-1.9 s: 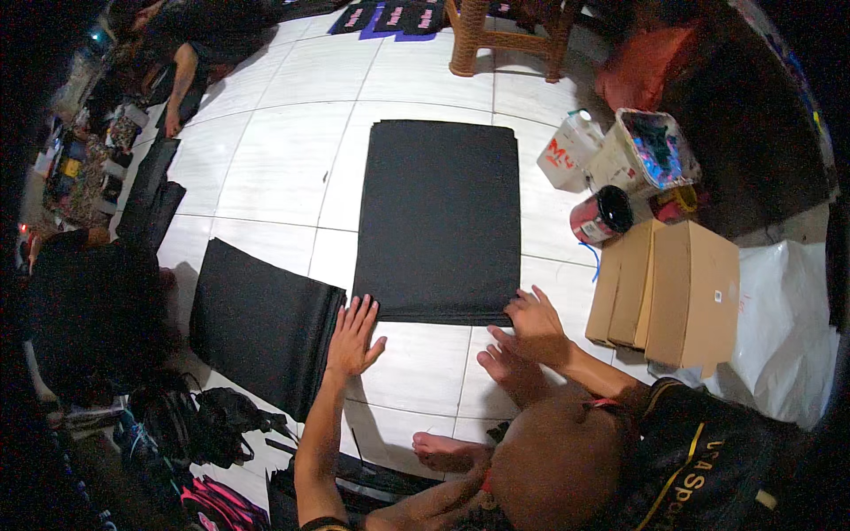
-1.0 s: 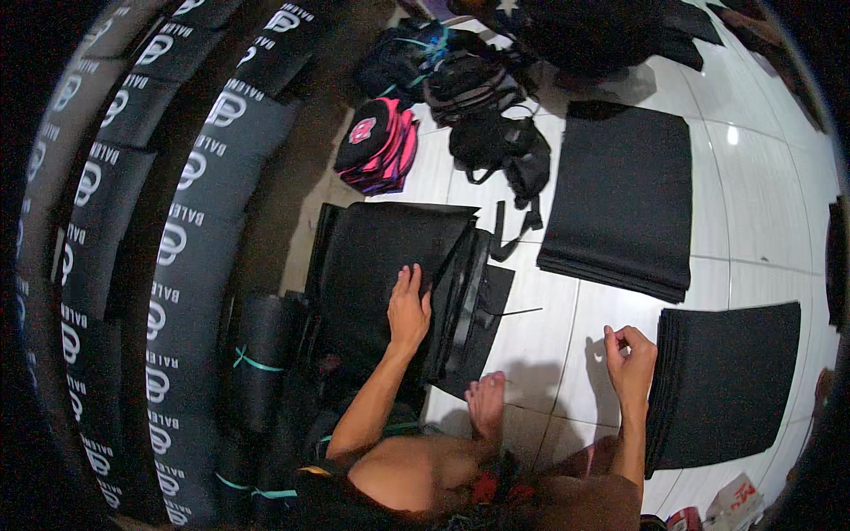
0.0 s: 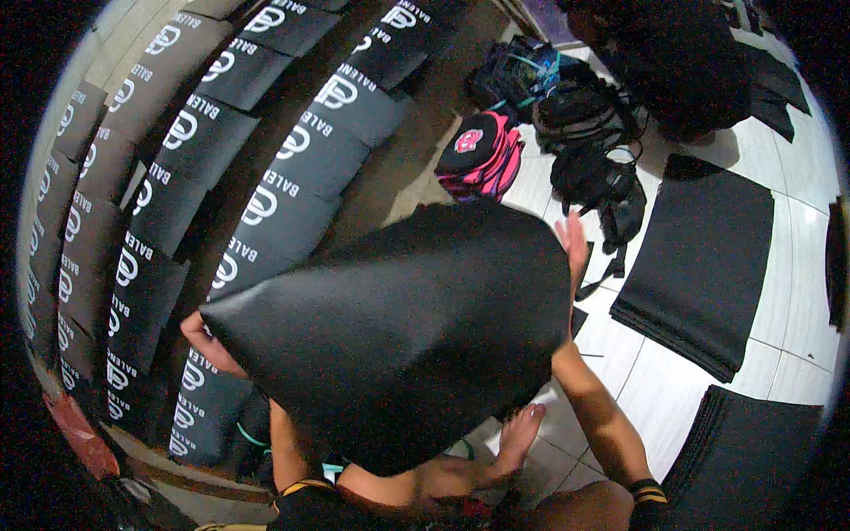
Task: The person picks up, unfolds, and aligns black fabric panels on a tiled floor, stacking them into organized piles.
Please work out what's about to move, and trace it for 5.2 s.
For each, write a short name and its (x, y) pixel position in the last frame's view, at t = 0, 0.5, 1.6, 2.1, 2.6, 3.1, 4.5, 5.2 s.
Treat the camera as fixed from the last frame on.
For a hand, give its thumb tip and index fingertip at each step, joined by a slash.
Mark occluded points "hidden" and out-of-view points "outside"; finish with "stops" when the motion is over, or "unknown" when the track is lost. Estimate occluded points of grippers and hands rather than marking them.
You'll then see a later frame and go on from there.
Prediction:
black fabric panel: (405, 332) (550, 286) (762, 324) (772, 308) (748, 326) (721, 351) (704, 372) (687, 352)
left hand: (224, 310)/(216, 299) (395, 260)/(385, 225) (664, 203)/(701, 234) (715, 131)/(731, 159) (660, 161)/(670, 175) (614, 168)/(602, 143) (653, 268)/(661, 245) (635, 270)/(638, 242)
right hand: (536, 251)/(564, 218) (667, 238)/(663, 217) unknown

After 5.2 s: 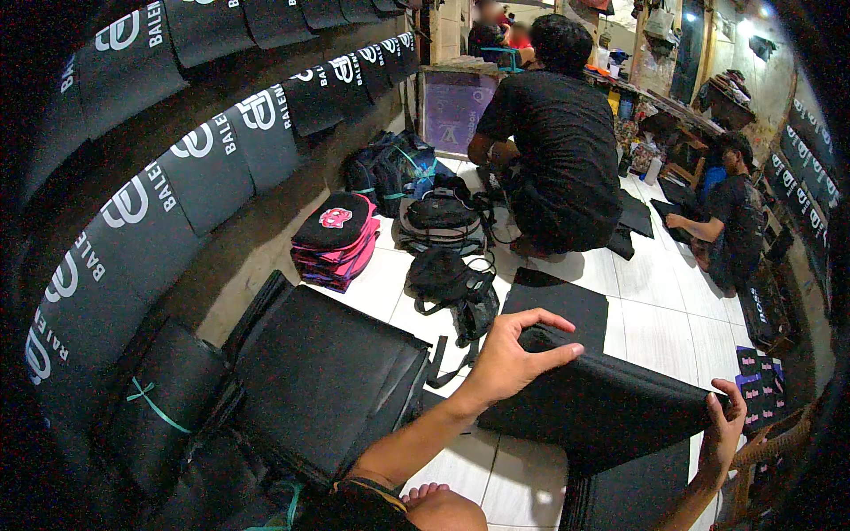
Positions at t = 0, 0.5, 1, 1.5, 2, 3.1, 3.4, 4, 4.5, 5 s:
black fabric panel: (591, 402) (589, 402) (592, 404) (600, 404) (610, 401) (609, 404) (617, 424) (606, 417) (604, 412) (605, 408)
left hand: (576, 351)/(570, 334) (564, 337)/(565, 325) (560, 338)/(564, 318) (570, 348)/(567, 325) (525, 334)/(524, 303) (582, 360)/(597, 326) (625, 394)/(637, 380) (547, 376)/(562, 366) (527, 397)/(527, 390) (516, 405)/(516, 386)
right hand: (712, 398)/(719, 382) (713, 402)/(721, 386) (711, 408)/(718, 395) (706, 415)/(713, 401) (691, 420)/(696, 409) (655, 379)/(658, 372) (647, 390)/(651, 382) (661, 377)/(662, 373) (684, 364)/(682, 364) (695, 361)/(691, 361)

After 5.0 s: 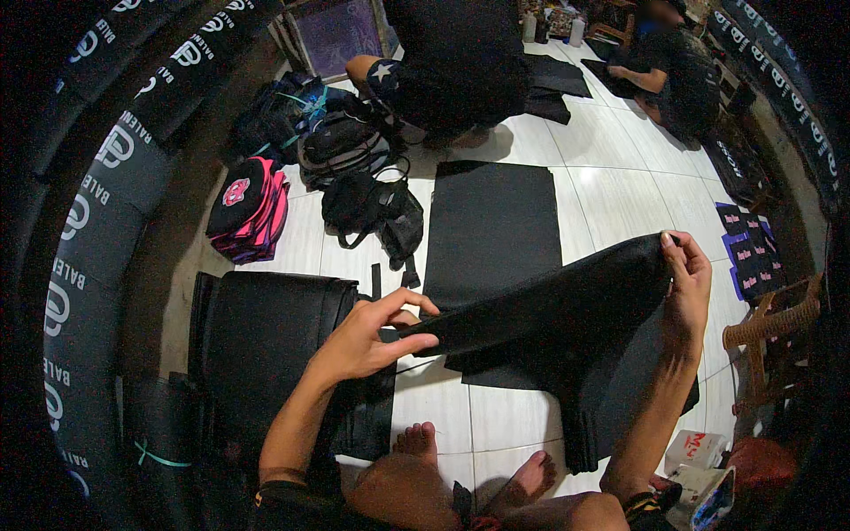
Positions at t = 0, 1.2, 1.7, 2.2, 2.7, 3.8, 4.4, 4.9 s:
black fabric panel: (551, 319) (584, 316) (592, 325) (644, 270) (672, 325) (680, 323) (747, 338) (774, 356)
left hand: (433, 339)/(429, 316) (522, 304)/(506, 296) (460, 320)/(448, 322) (378, 306)/(382, 301) (636, 278)/(652, 227) (548, 249)/(548, 239) (770, 179)/(776, 184) (786, 245)/(795, 234)
right hand: (665, 236)/(660, 235) (661, 248)/(665, 252) (661, 261)/(661, 259) (782, 268)/(782, 261) (750, 260)/(756, 259) (797, 256)/(795, 257) unknown

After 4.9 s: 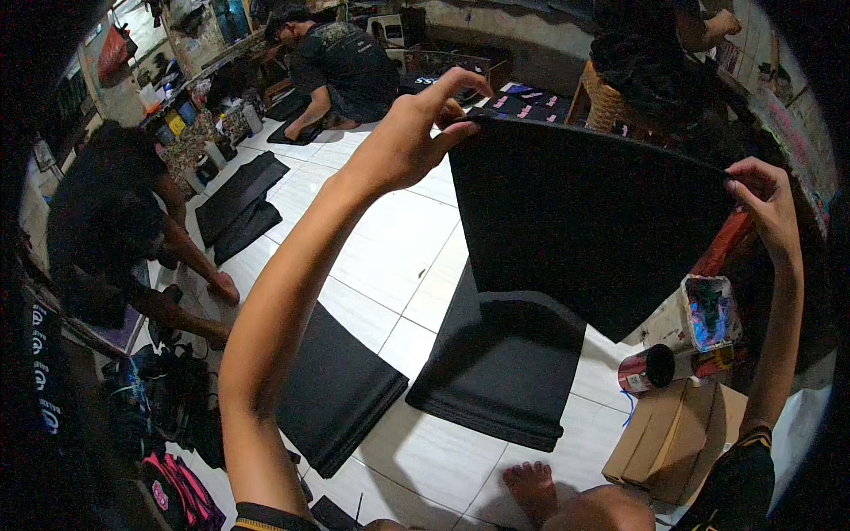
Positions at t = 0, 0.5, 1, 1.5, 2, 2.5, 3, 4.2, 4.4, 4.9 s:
black fabric panel: (591, 219) (607, 222) (588, 238) (581, 207) (533, 287) (514, 324) (506, 332) (506, 341) stops
left hand: (477, 126)/(480, 99) (485, 148)/(486, 111) (488, 150)/(507, 96) (491, 124)/(501, 111) (452, 273)/(461, 263) (435, 364)/(439, 357) (425, 381)/(431, 373) (423, 397)/(431, 383) (424, 404)/(431, 388) (421, 415)/(435, 399)
right hand: (731, 184)/(733, 175) (768, 186)/(768, 180) (744, 214)/(749, 193) (720, 197)/(718, 183) (627, 373)/(627, 360) (575, 406)/(574, 399) (567, 418)/(567, 414) (560, 432)/(558, 420) (551, 450)/(547, 428) (539, 455)/(540, 432)

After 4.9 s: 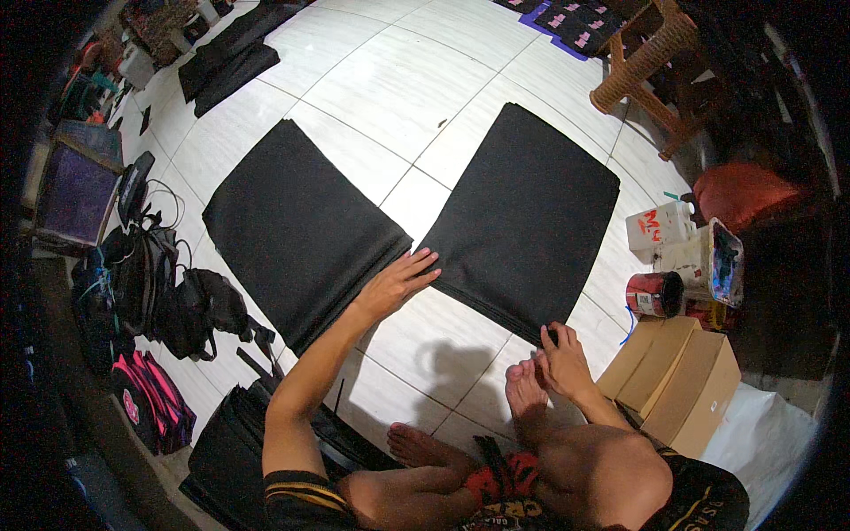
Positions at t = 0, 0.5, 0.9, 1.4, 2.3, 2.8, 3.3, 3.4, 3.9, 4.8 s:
black fabric panel: (232, 458) (232, 458) (232, 458) (232, 458) (232, 458) (232, 458) (239, 498) (228, 490) (215, 347) (325, 213)
left hand: (421, 287)/(440, 270) (428, 287)/(437, 266) (425, 287)/(436, 267) (424, 285)/(432, 268) (454, 242)/(430, 239) (295, 330)/(271, 319) (252, 454)/(242, 455) (230, 471)/(232, 470) (146, 461)/(121, 431) (245, 184)/(268, 197)
right hand: (540, 355)/(545, 329) (545, 334)/(554, 320) (425, 314)/(439, 267) (485, 361)/(508, 316) (567, 317)/(570, 316) (525, 273)/(542, 251) (336, 363)/(326, 348) (333, 386)/(321, 374) (329, 369)/(322, 352) (421, 154)/(416, 152)

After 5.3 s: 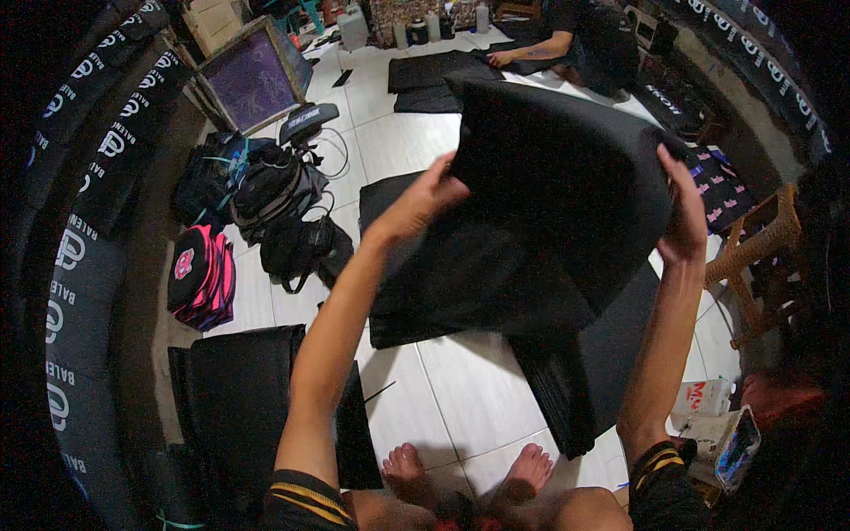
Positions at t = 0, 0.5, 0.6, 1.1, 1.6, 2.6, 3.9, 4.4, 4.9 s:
black fabric panel: (551, 212) (542, 282) (554, 288) (536, 281) (539, 226) (470, 326) (499, 360) (461, 354) (481, 344)
left hand: (470, 192)/(461, 155) (509, 249)/(498, 247) (522, 263)/(505, 254) (502, 225)/(494, 223) (456, 138)/(443, 134) (286, 288)/(284, 268) (503, 360)/(513, 340) (426, 344)/(433, 331) (382, 318)/(387, 307)
right hand: (663, 153)/(643, 150) (605, 274)/(606, 266) (594, 287)/(617, 278) (611, 280)/(609, 283) (659, 248)/(682, 219) (586, 317)/(590, 302) (546, 360)/(545, 346) (591, 349)/(587, 335) (661, 310)/(662, 306)

